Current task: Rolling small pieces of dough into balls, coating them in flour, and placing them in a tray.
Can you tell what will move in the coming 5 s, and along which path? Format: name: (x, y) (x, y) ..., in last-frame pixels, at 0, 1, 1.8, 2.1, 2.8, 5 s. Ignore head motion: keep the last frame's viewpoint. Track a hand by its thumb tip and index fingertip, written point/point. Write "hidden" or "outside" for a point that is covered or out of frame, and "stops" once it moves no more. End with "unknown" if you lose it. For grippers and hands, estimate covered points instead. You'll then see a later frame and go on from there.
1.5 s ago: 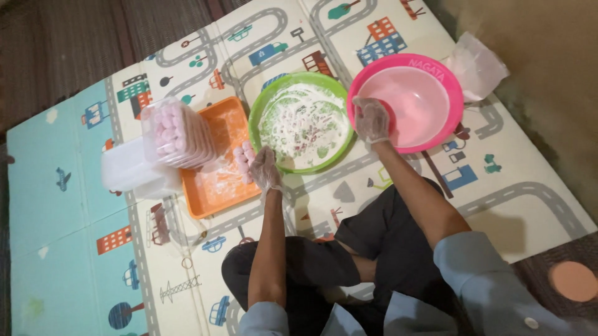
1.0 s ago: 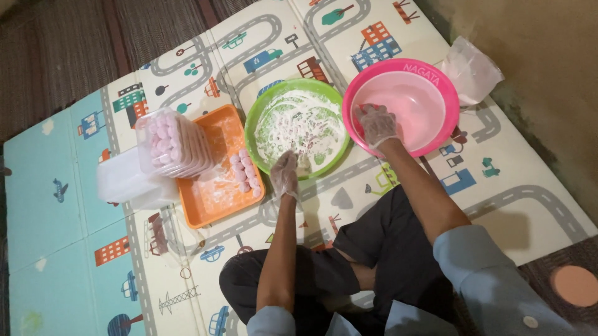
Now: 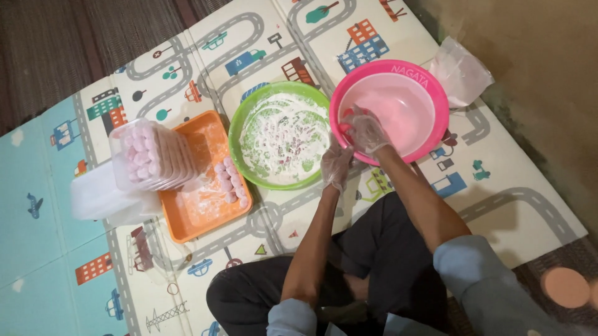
small dough ball: hidden (335, 122) (327, 123) (322, 127) (314, 125) hidden
large red dough lump: (353, 121) (365, 120) (363, 121) (361, 124) (359, 125) (356, 133)
left hand: (353, 146)/(339, 133) (353, 148)/(340, 129) (346, 139)/(348, 144) (346, 140)/(347, 148) (322, 159)/(321, 161) (288, 155)/(284, 142)
right hand: (346, 130)/(340, 120) (341, 124)/(340, 126) (339, 129)/(339, 131) (337, 134)/(340, 135) (317, 129)/(312, 125) (265, 150)/(260, 124)

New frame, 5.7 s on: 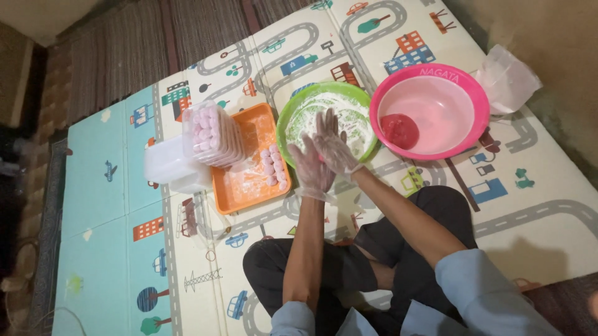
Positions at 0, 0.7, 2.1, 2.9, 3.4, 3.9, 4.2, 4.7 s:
left hand: (332, 149)/(326, 132) (290, 168)/(290, 134) (288, 128)/(316, 106) (284, 130)/(301, 109) (287, 116)/(309, 92) (295, 131)/(319, 107) stops
right hand: (313, 135)/(318, 111) (302, 147)/(303, 124) (310, 127)/(318, 102) (326, 126)/(324, 109) (330, 134)/(329, 111) (306, 119)/(311, 93) (311, 125)/(319, 99) (298, 144)/(304, 116)

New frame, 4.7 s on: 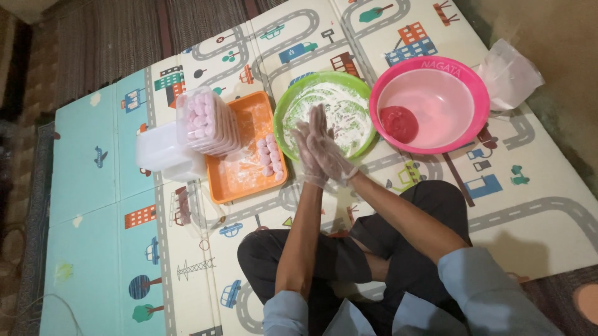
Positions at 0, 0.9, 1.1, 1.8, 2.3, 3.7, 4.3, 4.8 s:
small dough ball: (325, 145) (326, 137) (330, 131) (328, 135) (322, 136) (328, 146) hidden hidden
left hand: (293, 123)/(320, 100) (304, 128)/(318, 120) (316, 129)/(321, 122) (327, 140)/(326, 132) (318, 137)/(319, 133) (315, 144)/(313, 142) (310, 148)/(308, 148) (312, 151)/(309, 149)
right hand: (299, 138)/(306, 108) (321, 143)/(318, 133) (325, 136)/(322, 127) (327, 141)/(325, 135) (319, 142)/(314, 129) (330, 144)/(330, 140) (332, 165)/(330, 155) (337, 155)/(340, 159)

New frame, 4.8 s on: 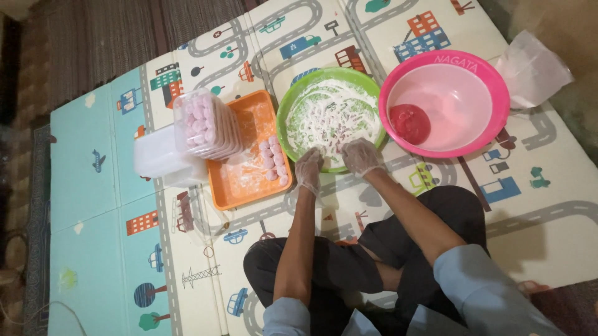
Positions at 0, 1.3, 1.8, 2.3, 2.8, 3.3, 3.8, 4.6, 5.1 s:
left hand: (316, 150)/(313, 147) (325, 151)/(325, 147) (334, 152)/(332, 147) (326, 147)/(325, 146) (324, 151)/(323, 148) (323, 153)/(323, 150) (322, 155)/(321, 151) (331, 150)/(330, 145) (327, 151)/(328, 147)
right hand: (342, 154)/(345, 158) (337, 160)/(340, 159) (334, 163)/(336, 159) (333, 155)/(333, 151) (334, 156)/(331, 153) (342, 158)/(345, 160) (341, 158)/(350, 155) (333, 154)/(330, 147) (334, 151)/(332, 148)

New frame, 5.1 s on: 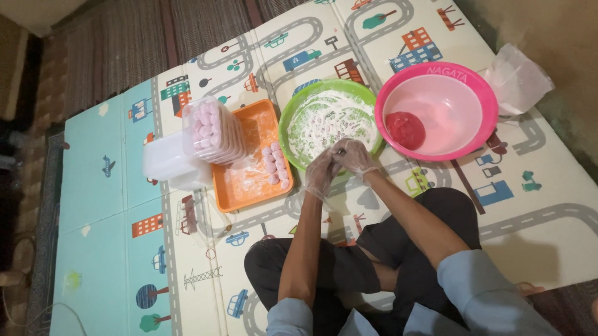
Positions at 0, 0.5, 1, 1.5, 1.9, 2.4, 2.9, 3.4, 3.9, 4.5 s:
large red dough lump: (405, 131) (405, 131) (405, 131) (405, 131) (405, 131) (399, 122) (399, 119) (396, 119) (395, 123) (414, 121)
left hand: (326, 153)/(327, 149) (291, 159)/(287, 156) (276, 159)/(271, 148) (284, 176)/(282, 182) (285, 162)/(276, 144) (344, 146)/(343, 141) (402, 142)/(391, 121) (400, 142)/(387, 120) (400, 145)/(385, 124) (369, 131)/(381, 125)
right hand: (333, 154)/(331, 151) (324, 150)/(321, 150) (312, 152)/(310, 152) (318, 150)/(317, 150) (359, 127)/(356, 122) (395, 136)/(392, 121) (398, 130)/(391, 131) (393, 129)/(389, 127) (386, 117)/(386, 119) (381, 110)/(379, 114)

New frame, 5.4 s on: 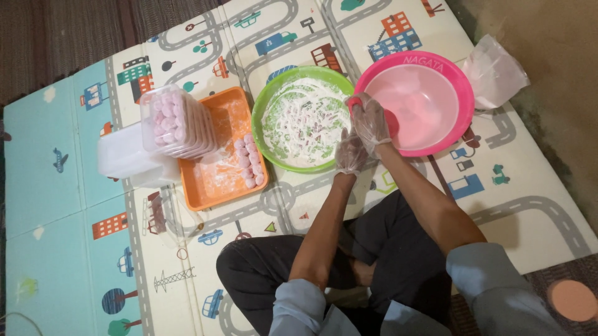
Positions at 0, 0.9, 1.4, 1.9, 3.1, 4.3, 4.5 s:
small dough ball: (353, 102) (349, 92) (346, 89) (350, 84) (311, 138) hidden hidden
left hand: (341, 129)/(356, 121) (351, 132)/(372, 124) (374, 139)/(385, 131) (385, 147)/(379, 135) (313, 124)/(319, 116) (295, 134)/(300, 119) (294, 133)/(300, 117)
right hand: (353, 105)/(344, 105) (348, 95)/(339, 95) (344, 94)/(333, 92) (349, 87)/(336, 82) (306, 141)/(290, 117) (281, 138)/(280, 115) (293, 139)/(293, 115)

